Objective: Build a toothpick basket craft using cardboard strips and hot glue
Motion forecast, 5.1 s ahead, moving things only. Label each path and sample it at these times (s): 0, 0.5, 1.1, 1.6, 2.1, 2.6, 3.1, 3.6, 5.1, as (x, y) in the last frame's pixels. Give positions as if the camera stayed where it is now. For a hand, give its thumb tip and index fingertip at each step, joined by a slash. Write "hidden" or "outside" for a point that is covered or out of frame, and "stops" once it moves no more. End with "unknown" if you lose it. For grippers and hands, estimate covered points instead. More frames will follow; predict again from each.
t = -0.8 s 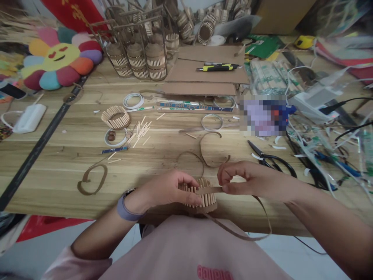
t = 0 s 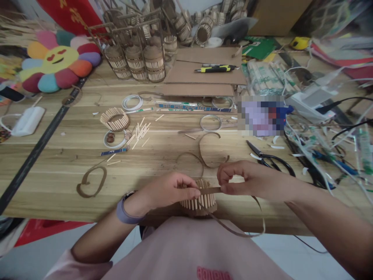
round toothpick basket with cardboard base: (199, 198) (199, 199) (200, 199) (202, 192) (201, 184) (195, 179) (197, 182) (196, 178) (191, 156)
long brown cardboard strip: (261, 222) (251, 213) (277, 217) (267, 228) (268, 230) (248, 218) (271, 223) (275, 228) (241, 200)
left hand: (201, 194)/(199, 200) (201, 197)/(195, 205) (198, 197)/(187, 203) (198, 196)/(195, 192) (205, 188)/(199, 198) (197, 182)/(192, 191) (197, 190)/(195, 198) (193, 188)/(191, 195) (194, 171)/(191, 170)
right hand: (219, 188)/(227, 192) (215, 187)/(220, 191) (214, 193)/(219, 194) (211, 191)/(215, 192) (209, 187)/(214, 193) (219, 186)/(220, 186) (213, 176)/(215, 182) (213, 179)/(210, 182) (216, 166)/(219, 170)

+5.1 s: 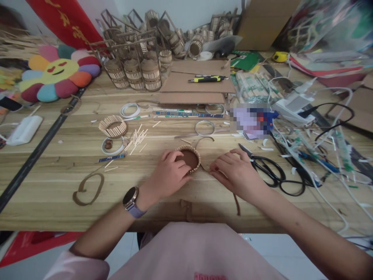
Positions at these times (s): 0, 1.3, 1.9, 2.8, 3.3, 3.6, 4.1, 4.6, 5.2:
long brown cardboard strip: (235, 200) (204, 198) (199, 180) (224, 201) (227, 199) (198, 173) (199, 174) (205, 169) (201, 168)
left hand: (190, 174)/(187, 173) (184, 171)/(185, 175) (188, 173)/(186, 177) (191, 174)/(188, 176) (191, 175)/(188, 178) (189, 179)/(186, 177) (197, 176)/(192, 179) (201, 178)/(193, 174) (194, 178)/(190, 180)
right hand: (211, 169)/(214, 172) (205, 176)/(210, 175) (204, 176)/(206, 183) (203, 166)/(207, 172) (201, 165)/(204, 169) (201, 169)/(203, 174) (209, 169)/(208, 169) (211, 165)/(212, 169) (202, 165)/(206, 167)

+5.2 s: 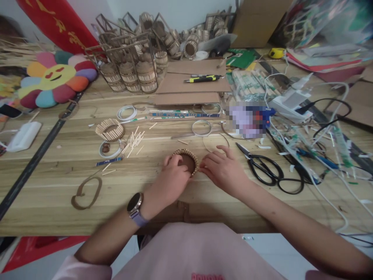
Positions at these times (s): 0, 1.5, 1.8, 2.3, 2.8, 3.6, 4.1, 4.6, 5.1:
round toothpick basket with cardboard base: (185, 163) (183, 161) (183, 162) (182, 166) (181, 167) (181, 168) (185, 173) (186, 183) (191, 190)
long brown cardboard strip: (198, 168) (197, 164) (196, 166) (199, 174) (195, 166) (193, 164) (187, 179) (190, 182) (192, 185)
left hand: (191, 178)/(187, 181) (198, 172)/(188, 173) (193, 170)/(189, 176) (190, 180)/(185, 185) (199, 183)/(189, 174) (195, 183)/(190, 174) (182, 182)/(181, 183) (189, 190)/(181, 193) (187, 185)/(181, 188)
right hand: (199, 165)/(203, 168) (201, 159)/(201, 163) (200, 164)/(200, 167) (205, 173)/(206, 175) (200, 163)/(198, 167) (195, 161)/(188, 160) (191, 180)/(194, 181) (199, 192)/(195, 186) (206, 183)/(207, 185)

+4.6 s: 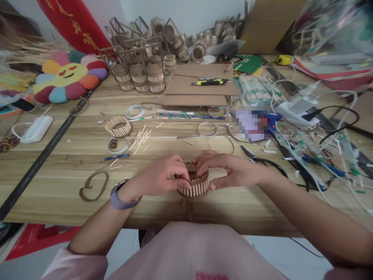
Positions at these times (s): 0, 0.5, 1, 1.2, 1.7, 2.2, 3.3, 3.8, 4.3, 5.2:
round toothpick basket with cardboard base: (193, 180) (198, 188) (175, 146) (174, 145) (173, 145) (171, 144) (165, 140) (160, 138) (163, 139) (168, 140)
brown cardboard strip: hidden hidden hidden hidden hidden (193, 135) (193, 135) (193, 135) (193, 135) (210, 135)
thin roll of white double-sided tape: (207, 130) (207, 130) (207, 130) (207, 130) (207, 130) (207, 130) (207, 130) (210, 124) (211, 121) (249, 127)
left hand: (196, 187)/(187, 190) (194, 182)/(188, 186) (177, 154)/(174, 158) (176, 153)/(173, 157) (176, 156)/(176, 153) (171, 153)/(174, 154) (162, 149)/(170, 148) (160, 147)/(166, 145) (162, 148)/(169, 146) (172, 149)/(174, 142)
right hand: (206, 190)/(201, 184) (213, 181)/(213, 184) (194, 211)/(186, 208) (190, 213)/(192, 212) (251, 173)/(247, 174) (259, 157)/(256, 155) (221, 136)/(221, 140) (208, 135)/(205, 136) (205, 130)/(207, 133) (238, 138)/(240, 134)

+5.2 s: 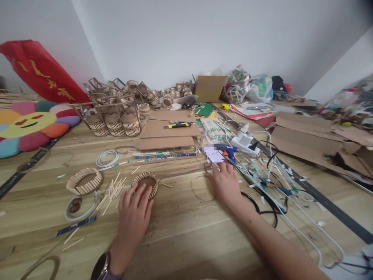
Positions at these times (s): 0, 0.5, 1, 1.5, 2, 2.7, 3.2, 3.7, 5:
brown cardboard strip: (185, 173) (194, 188) (190, 222) (205, 232) (182, 237) (182, 237) (181, 237) (181, 238) (179, 256)
thin roll of white double-sided tape: (213, 166) (204, 185) (207, 214) (237, 209) (192, 213) (189, 215) (188, 214) (189, 215) (184, 226)
left hand: (149, 198)/(151, 188) (166, 214)/(173, 200) (160, 222)/(162, 228) (166, 240)/(165, 249) (163, 242)/(160, 239) (154, 247)/(154, 256) (154, 247)/(155, 254) (151, 250)/(154, 254) (174, 227)/(179, 224)
right hand: (210, 172)/(210, 169) (207, 194)/(206, 196) (218, 218)/(221, 224) (236, 212)/(241, 207) (177, 231)/(184, 202) (179, 230)/(184, 206) (179, 230)/(183, 206) (179, 230)/(182, 207) (183, 244)/(177, 230)

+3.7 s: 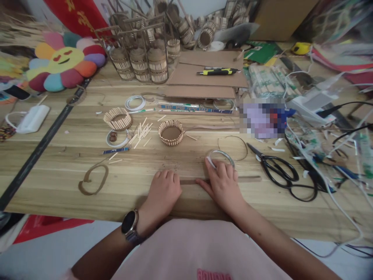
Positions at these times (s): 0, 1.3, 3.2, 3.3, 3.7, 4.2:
brown cardboard strip: (199, 181) (201, 191) (220, 183) (222, 184) (201, 189) (188, 182)
thin roll of white double-sided tape: (220, 163) (222, 165) hidden (286, 182) (228, 209) (205, 197)
left hand: (173, 182)/(174, 185) (200, 170)/(205, 169) (191, 178)/(188, 181) (190, 180)/(188, 185) (189, 189)/(192, 182) (189, 200)/(189, 189)
right hand: (198, 175)/(205, 159) (204, 185)/(200, 174) unknown

